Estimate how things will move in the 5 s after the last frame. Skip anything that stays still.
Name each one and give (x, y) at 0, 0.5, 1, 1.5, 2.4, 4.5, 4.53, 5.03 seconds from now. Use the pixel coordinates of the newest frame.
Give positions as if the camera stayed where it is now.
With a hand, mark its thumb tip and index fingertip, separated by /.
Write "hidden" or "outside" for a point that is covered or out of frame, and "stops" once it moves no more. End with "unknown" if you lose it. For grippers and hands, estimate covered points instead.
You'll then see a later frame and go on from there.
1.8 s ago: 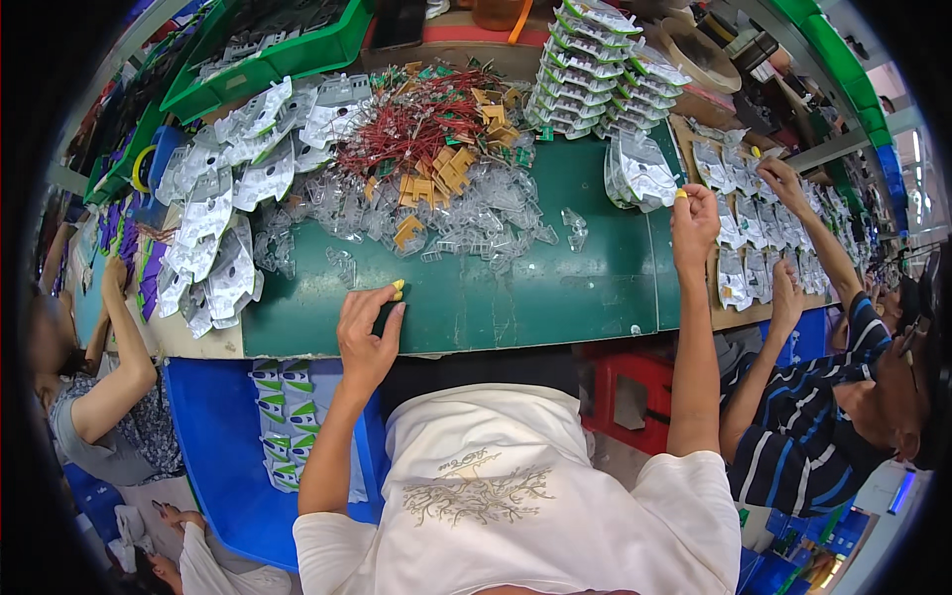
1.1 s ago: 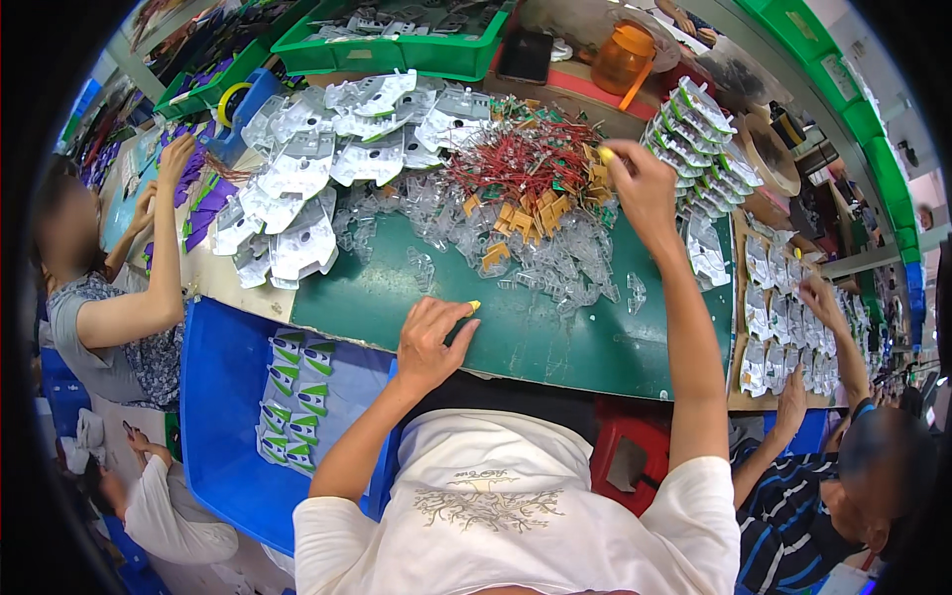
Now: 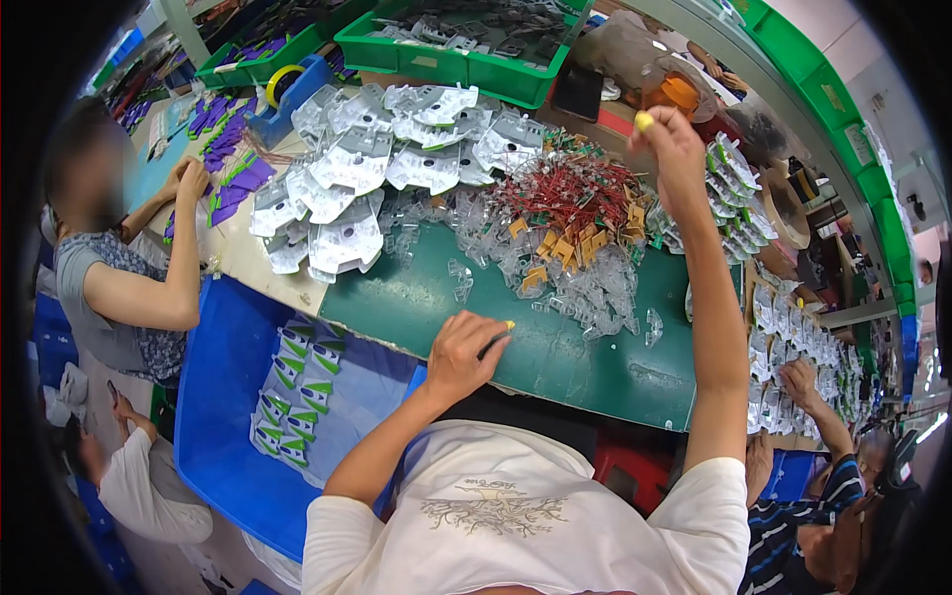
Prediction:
white plastic toy shell: (509, 144) (509, 144) (509, 144) (509, 144) (493, 103) (498, 360) stops
small circuit board with red wires and LED: (635, 153) (561, 324) (545, 323) (548, 324) (553, 349) (512, 333) (513, 333) (512, 345)
clear plastic lens piece: (460, 280) (460, 280) (460, 280) (460, 280) (460, 280) (460, 280) (460, 280) (486, 335)
left hand: (504, 341)/(504, 328) (531, 322)/(535, 292) (534, 328)/(533, 311) (542, 323)/(546, 310) (455, 109)/(481, 74) (454, 280)/(477, 260) (452, 284)/(474, 264) (460, 350)/(477, 332)
right hand: (640, 120)/(639, 118) (590, 340)/(593, 331) (558, 335)/(556, 322) (551, 334)/(546, 329) (558, 356)/(557, 351) (525, 365)/(515, 350) (526, 365)/(517, 351) (534, 364)/(520, 348)

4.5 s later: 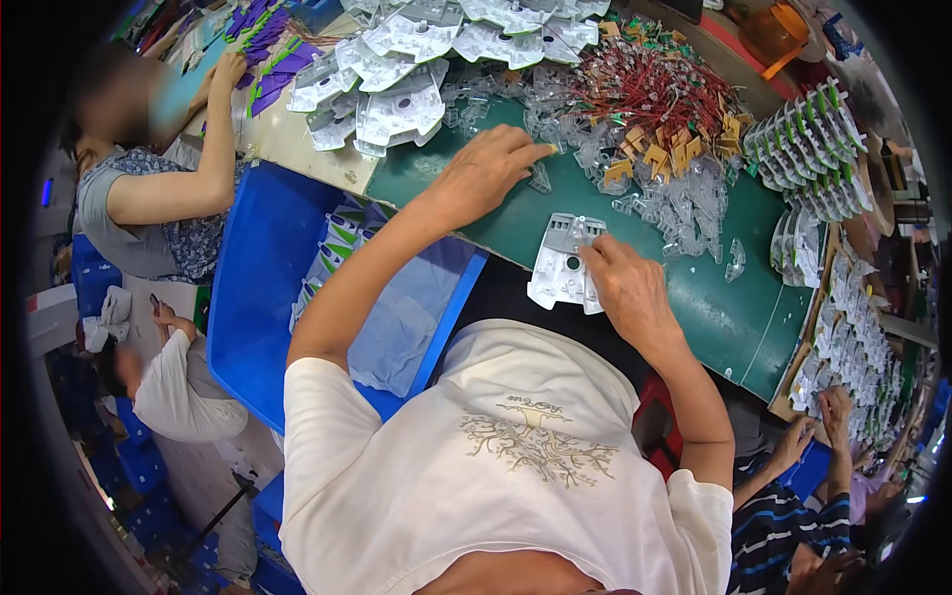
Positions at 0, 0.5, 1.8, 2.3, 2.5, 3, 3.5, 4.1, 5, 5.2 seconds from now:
white plastic toy shell: (567, 262) (572, 267) (585, 266) (583, 268) (585, 269) (592, 267) (800, 254) (807, 247) stops
small circuit board with red wires and LED: (586, 234) (585, 247) (607, 254) (572, 280) (572, 278) (713, 265) (799, 259) (819, 246) stops
small circuit board with red wires and LED: hidden hidden hidden hidden hidden hidden hidden hidden (724, 80) (724, 28)
clear plastic lens piece: (538, 176) (560, 231) (595, 234) (590, 237) (591, 236) (610, 234) hidden hidden hidden hidden
left hand: (521, 170)/(549, 150) (523, 244)/(545, 227) (562, 260)/(605, 222) (559, 256)/(605, 220) (559, 253)/(602, 219) (586, 250)/(609, 175) (571, 238)/(582, 196) (582, 243)/(591, 217) (589, 237)/(595, 224) (594, 240)/(602, 228)
right hand: (595, 272)/(587, 255) (604, 273)/(592, 252) (631, 283)/(614, 262) (604, 315)/(601, 300) (633, 302)/(633, 289) (620, 291)/(629, 281) (809, 298)/(815, 295) (764, 236)/(769, 226) (746, 47)/(730, 50) outside/(728, 1)

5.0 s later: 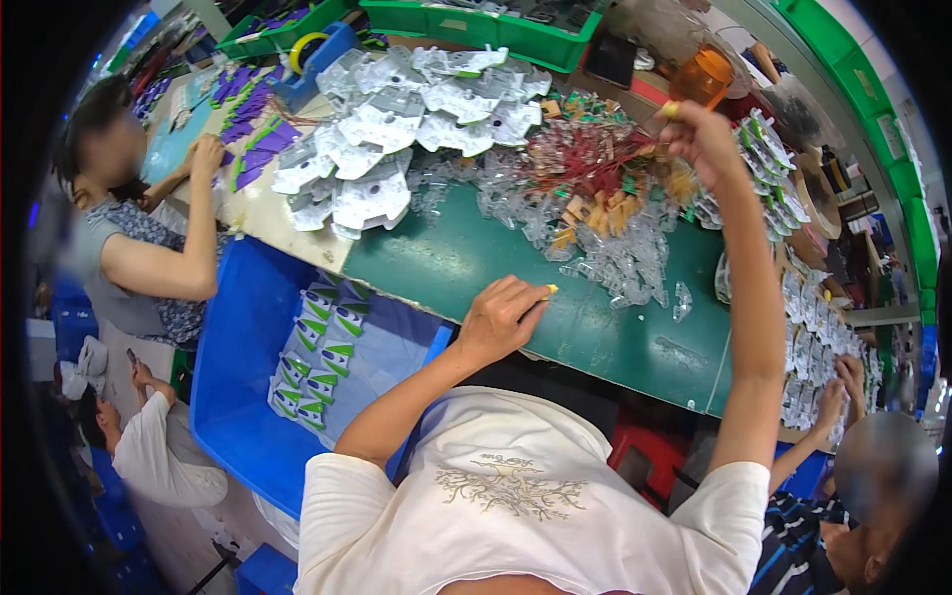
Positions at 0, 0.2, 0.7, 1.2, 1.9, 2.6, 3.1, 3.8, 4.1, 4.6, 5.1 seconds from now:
white plastic toy shell: hidden hidden hidden hidden hidden hidden hidden (356, 158) (515, 316) (518, 319) (520, 330)
small circuit board with red wires and LED: (654, 141) (651, 92) (646, 142) (667, 125) (582, 286) (559, 291) (523, 284) (563, 299) (582, 304) (530, 292) (533, 305)
left hand: (543, 305)/(547, 292) (548, 306)/(554, 295) (549, 306)/(552, 298) (542, 307)/(546, 299) (547, 275)/(555, 246) (554, 301)/(555, 279) (510, 273)/(513, 251) (402, 157)/(407, 150) (505, 365)/(522, 353) (517, 361)/(515, 337) (532, 246)/(533, 224)
right hand: (673, 106)/(659, 112) (671, 60)/(655, 65) (652, 122)/(645, 130) (745, 124)/(723, 117) (602, 305)/(591, 310) (572, 305)/(571, 296) (535, 292)/(530, 286) (569, 308)/(569, 305) (587, 315)/(586, 310) (537, 321)/(533, 311) (551, 334)/(539, 320)

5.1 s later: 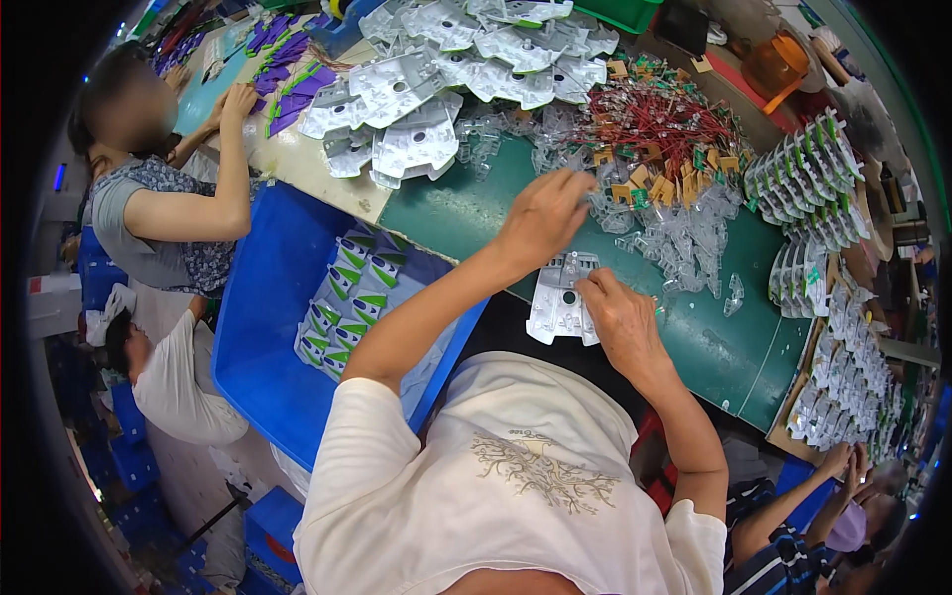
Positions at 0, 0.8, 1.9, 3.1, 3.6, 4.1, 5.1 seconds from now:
white plastic toy shell: (565, 297) (570, 301) (577, 306) (760, 289) (813, 280) stops
small circuit board with red wires and LED: (582, 272) (580, 281) (595, 302) (752, 297) (810, 287) hidden hidden
clear plastic lens piece: (583, 176) (573, 268) (587, 272) hidden hidden hidden hidden
left hand: (587, 210)/(590, 186) (543, 290)/(555, 275) (561, 297)/(601, 260) (548, 264)/(559, 239) (561, 276)/(573, 252) (569, 271)/(576, 255) (558, 273)/(563, 263)
right hand: (596, 306)/(586, 289) (600, 308)/(586, 290) (606, 321)/(608, 298) (786, 335)/(794, 329) (838, 319)/(843, 317) (747, 132)/(742, 137) (746, 171)/(740, 157)

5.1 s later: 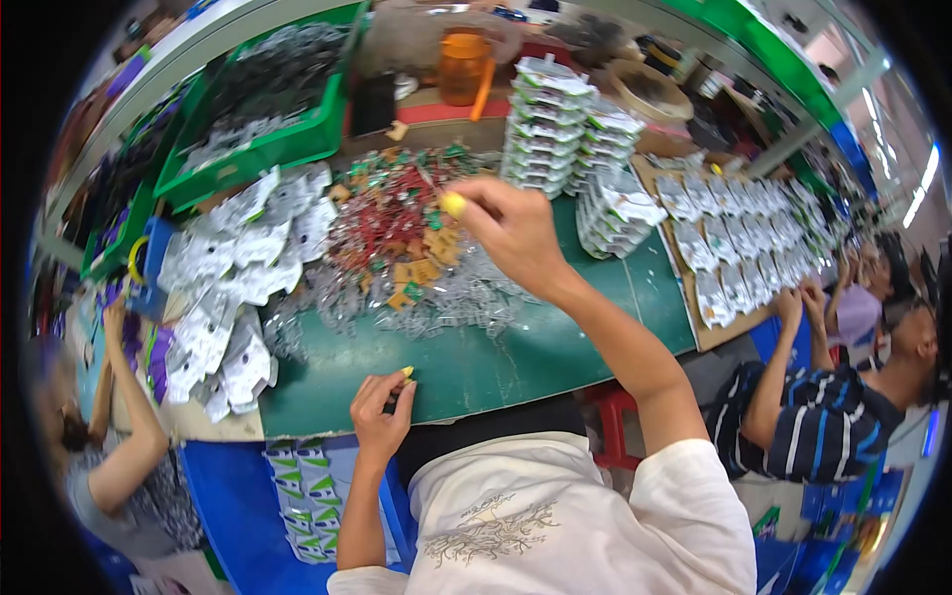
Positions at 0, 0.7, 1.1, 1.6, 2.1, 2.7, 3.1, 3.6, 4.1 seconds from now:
white plastic toy shell: hidden hidden (244, 210) (244, 210) (267, 202) (442, 386) (443, 395) (451, 393) (451, 392)
small circuit board with red wires and LED: (431, 183) (462, 359) (462, 363) (453, 313) (492, 324) (435, 364) (442, 372) stops
small circuit board with red wires and LED: hidden hidden hidden hidden hidden hidden hidden (379, 366) (413, 366)
clear plastic lens piece: hidden hidden hidden hidden hidden hidden (407, 315) (422, 376) (396, 353)
left hand: (406, 385)/(403, 376) (448, 367)/(446, 353) (458, 369)/(446, 352) (371, 285)/(361, 263) (266, 231)/(257, 210) (457, 424)/(446, 409) (402, 323)/(397, 312) (416, 398)/(412, 379) (393, 385)/(385, 363)
right hand: (453, 205)/(445, 196) (483, 366)/(473, 355) (474, 369)/(464, 363) (463, 320)/(458, 313) (505, 330)/(501, 324) (456, 381)/(447, 374) (467, 387)/(450, 380) stops

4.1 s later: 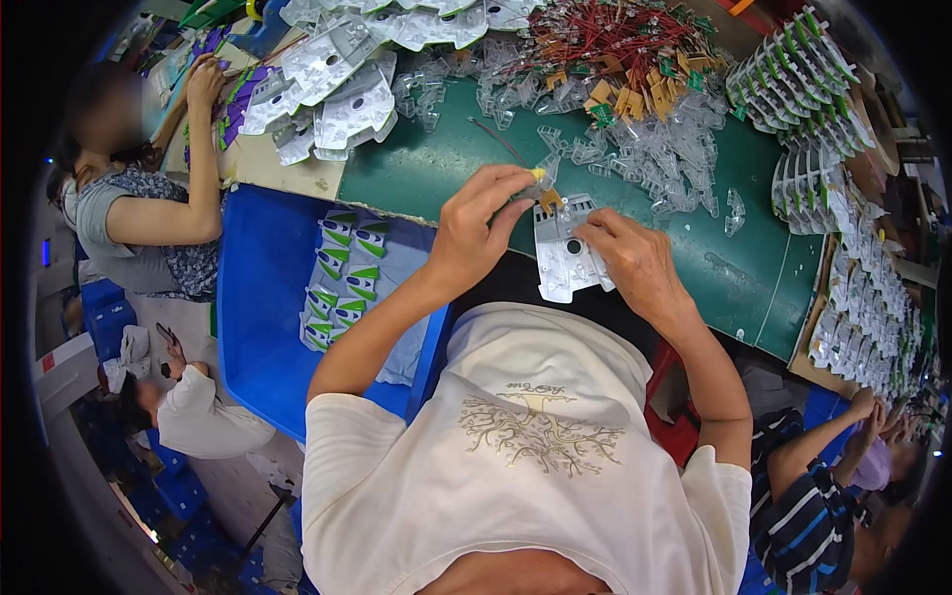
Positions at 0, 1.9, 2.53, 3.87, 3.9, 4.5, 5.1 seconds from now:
white plastic toy shell: (570, 247) (576, 246) (578, 251) (831, 187) stops
small circuit board with red wires and LED: (577, 223) (594, 235) (566, 263) hidden hidden hidden hidden
small circuit board with red wires and LED: (547, 198) (525, 134) (525, 134) (525, 134) (525, 134) (458, 104) (535, 187)
clear plastic lens piece: (547, 173) (581, 211) (577, 211) hidden hidden hidden hidden
left hand: (522, 204)/(530, 176) (562, 241)/(598, 196) (558, 241)/(591, 191) unknown
right hand: (604, 250)/(586, 233) (607, 262)/(603, 239) (607, 292)/(595, 272) (802, 206)/(810, 195) (768, 193)/(774, 180) (461, 98)/(469, 98) (563, 203)/(556, 191)

